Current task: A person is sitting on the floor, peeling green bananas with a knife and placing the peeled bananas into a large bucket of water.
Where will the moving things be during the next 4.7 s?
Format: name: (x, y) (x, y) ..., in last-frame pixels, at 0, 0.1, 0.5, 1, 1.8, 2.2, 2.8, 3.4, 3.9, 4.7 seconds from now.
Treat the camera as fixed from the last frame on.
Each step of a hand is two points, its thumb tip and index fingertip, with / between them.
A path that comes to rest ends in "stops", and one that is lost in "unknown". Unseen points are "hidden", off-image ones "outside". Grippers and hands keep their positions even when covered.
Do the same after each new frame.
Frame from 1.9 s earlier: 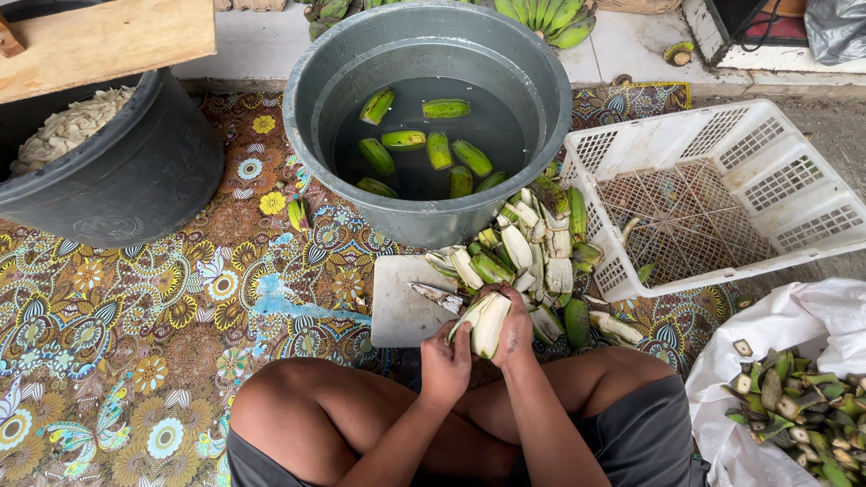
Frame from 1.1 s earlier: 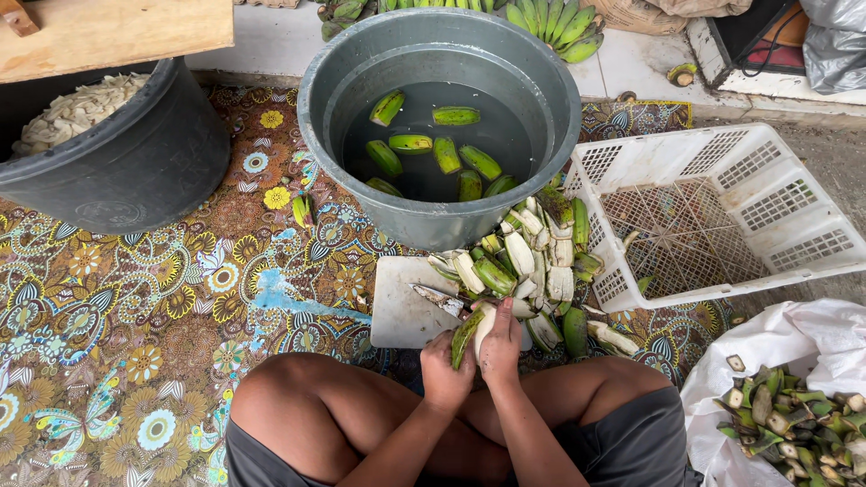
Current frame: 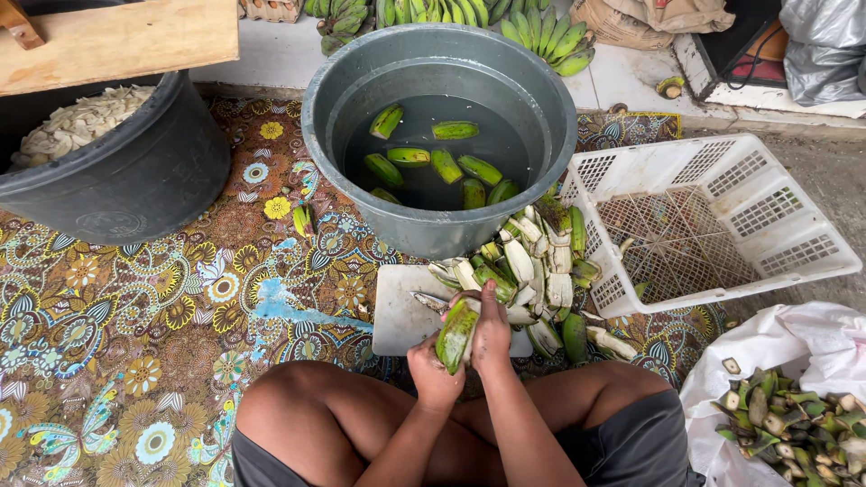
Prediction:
pale peeled banana: (468, 334) (465, 329) (463, 325) (466, 334) (465, 338) (480, 335) (469, 322) (461, 329) (457, 319) (474, 344)
green banana peel: (456, 334) (456, 330) (459, 324) (465, 320) (462, 327) (476, 335) (456, 333) (455, 325) (427, 319) (411, 307)
left hand: (456, 355)/(453, 363) (458, 343)/(448, 336) (465, 343)/(453, 337) (465, 340)/(453, 341) (460, 345)/(456, 342) (483, 353)/(474, 352) (475, 338)/(476, 336) (456, 356)/(451, 360) (450, 337)/(459, 338) (428, 325)/(448, 335)
right hand: (493, 289)/(455, 312) (493, 293)/(453, 302) (491, 286)/(468, 305) (497, 297)/(475, 302) (491, 301)/(474, 316) (498, 304)/(487, 337) (495, 301)/(473, 326) (478, 291)/(472, 334) (470, 306)/(468, 337) (513, 318)/(474, 325)

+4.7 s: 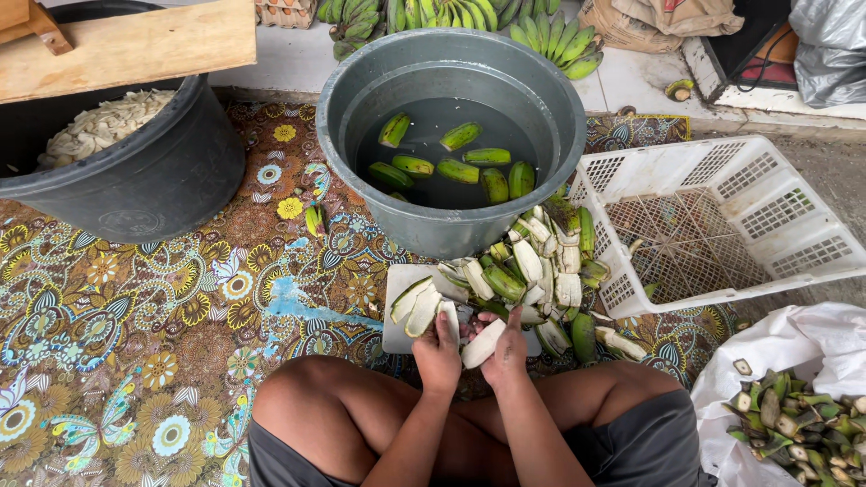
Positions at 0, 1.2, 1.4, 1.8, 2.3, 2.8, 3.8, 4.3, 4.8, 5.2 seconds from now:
pale peeled banana: (483, 344) (555, 333) (561, 328) (516, 320) (502, 343) (520, 331) (152, 164) hidden hidden hidden
green banana peel: (421, 307) (504, 238) (511, 249) stops
left hand: (437, 324)/(457, 334) (510, 254)/(511, 282) (546, 324)/(540, 319) (499, 333)/(497, 315) (483, 337)/(482, 347) (514, 282)/(485, 267) (142, 173)/(155, 195) (207, 108)/(221, 102) (383, 178)/(380, 187) (389, 185)/(392, 194)
right hand: (522, 318)/(483, 325) (600, 327)/(575, 324) (613, 325)/(580, 324) (544, 312)/(514, 305) (518, 322)/(510, 333) (555, 328)/(539, 325) unknown

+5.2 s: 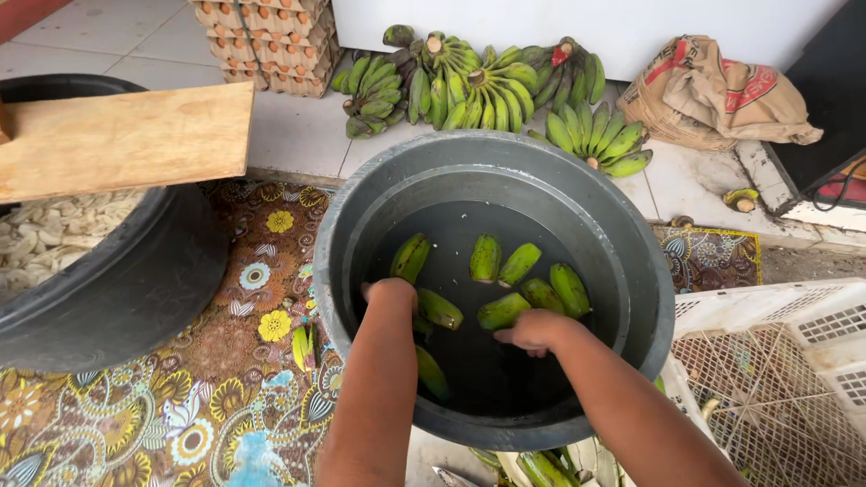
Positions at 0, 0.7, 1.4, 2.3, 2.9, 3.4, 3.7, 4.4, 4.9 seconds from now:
green unpeeled banana: hidden hidden hidden (471, 316) (460, 305) (471, 256) (506, 284) (498, 429) outside
left hand: (396, 317)/(398, 322) (414, 311)/(409, 282) (427, 314)/(430, 313) (425, 324)/(410, 317) (405, 303)/(397, 303) (451, 259)/(458, 220) (447, 272)/(463, 242) (451, 426)/(465, 390) (452, 459)/(466, 445)
right hand: (498, 346)/(521, 351) (464, 374)/(464, 365) (507, 333)/(508, 306) (471, 317)/(481, 338) (461, 307)/(470, 324) (457, 270)/(478, 250) (492, 300)/(509, 276) (487, 460)/(504, 433) outside/(514, 483)

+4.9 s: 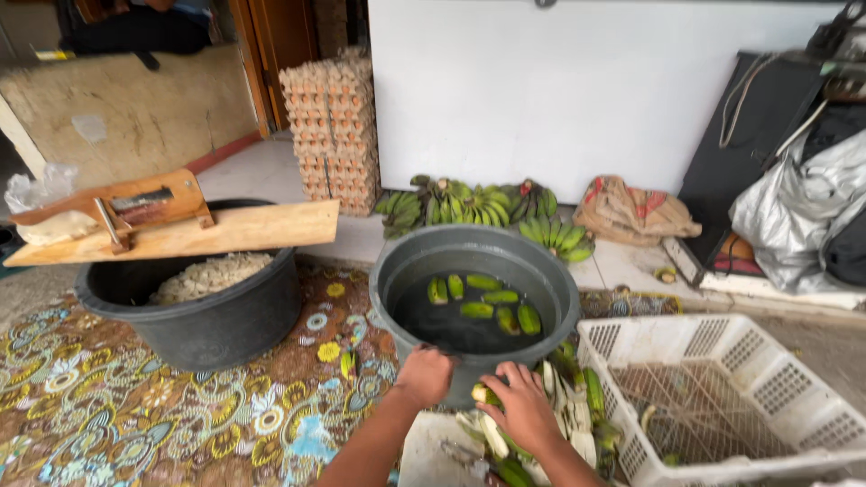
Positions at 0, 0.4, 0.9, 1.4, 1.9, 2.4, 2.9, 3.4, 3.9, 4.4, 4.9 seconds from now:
knife with wooden handle: (470, 460) (470, 460) (470, 460) (483, 453) (481, 454) (476, 465) (485, 465) (494, 439) (489, 401) (493, 397) (485, 405)
green unpeeled banana: (487, 396) outside (454, 453) (449, 443) (441, 451) (454, 486) (467, 481) (470, 480) (464, 461) stops
left hand: (448, 381)/(457, 378) outside/(450, 463) (459, 475)/(447, 458) (445, 464)/(445, 435) (423, 463)/(442, 443) (438, 486)/(461, 475) outside/(456, 456) (464, 482)/(461, 461) (461, 454)/(448, 451) (465, 463)/(458, 447) (455, 468)/(456, 437)
right hand: (479, 411)/(484, 390) outside (494, 482)/(500, 477) outside outside (481, 486)/outside outside (482, 484)/(477, 479) (474, 484)/(481, 465) (476, 483)/(484, 469) (479, 480)/(480, 472)

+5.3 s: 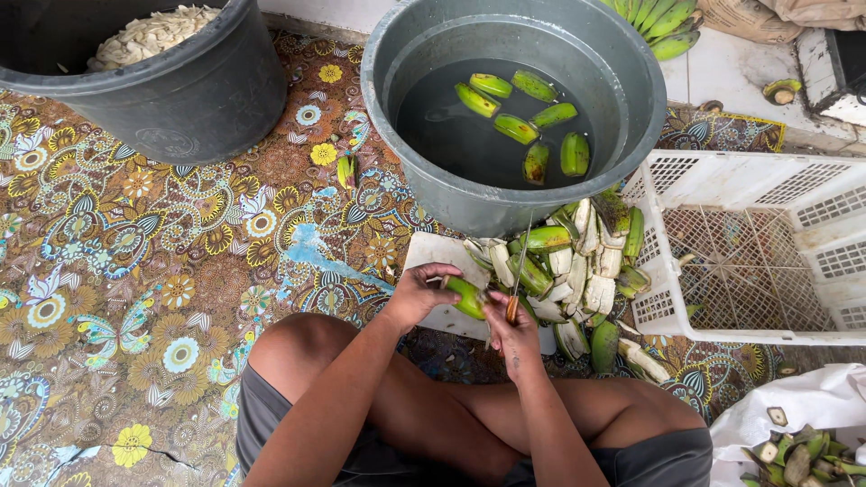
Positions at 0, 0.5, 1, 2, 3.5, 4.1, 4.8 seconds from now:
knife with wooden handle: (516, 289) (516, 285) (513, 285) (509, 287) (515, 289) (513, 281) (501, 307)
green unpeeled banana: (467, 296) (472, 299) (471, 298) (475, 297) (477, 311) (463, 289) (441, 280)
left hand: (464, 306)/(461, 281) (468, 308)/(465, 282) (472, 315)/(472, 285) (480, 315)/(473, 286) (494, 333)/(479, 324) (465, 295)/(464, 278) (434, 286)/(434, 270)
right hand: (488, 317)/(493, 305) (493, 316)/(490, 304) (488, 318)/(490, 300) (491, 319)/(489, 313) (491, 313)/(492, 305) (505, 311)/(507, 311) (496, 325)/(513, 328)

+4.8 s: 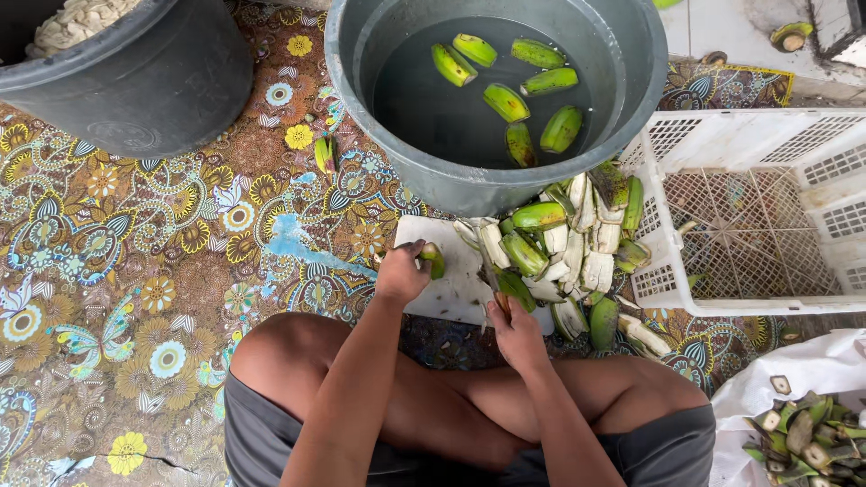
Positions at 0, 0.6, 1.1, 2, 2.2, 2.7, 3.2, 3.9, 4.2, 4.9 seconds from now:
knife with wooden handle: (495, 287) (477, 302) stops
right hand: (490, 307)/(509, 307) (491, 320)/(487, 321) (491, 316)/(486, 319) (488, 316)/(486, 317) (492, 318)/(490, 320) (497, 324)/(494, 330) (494, 320)/(494, 354) (494, 319)/(494, 315) (492, 317)/(492, 315) (497, 326)/(493, 334)

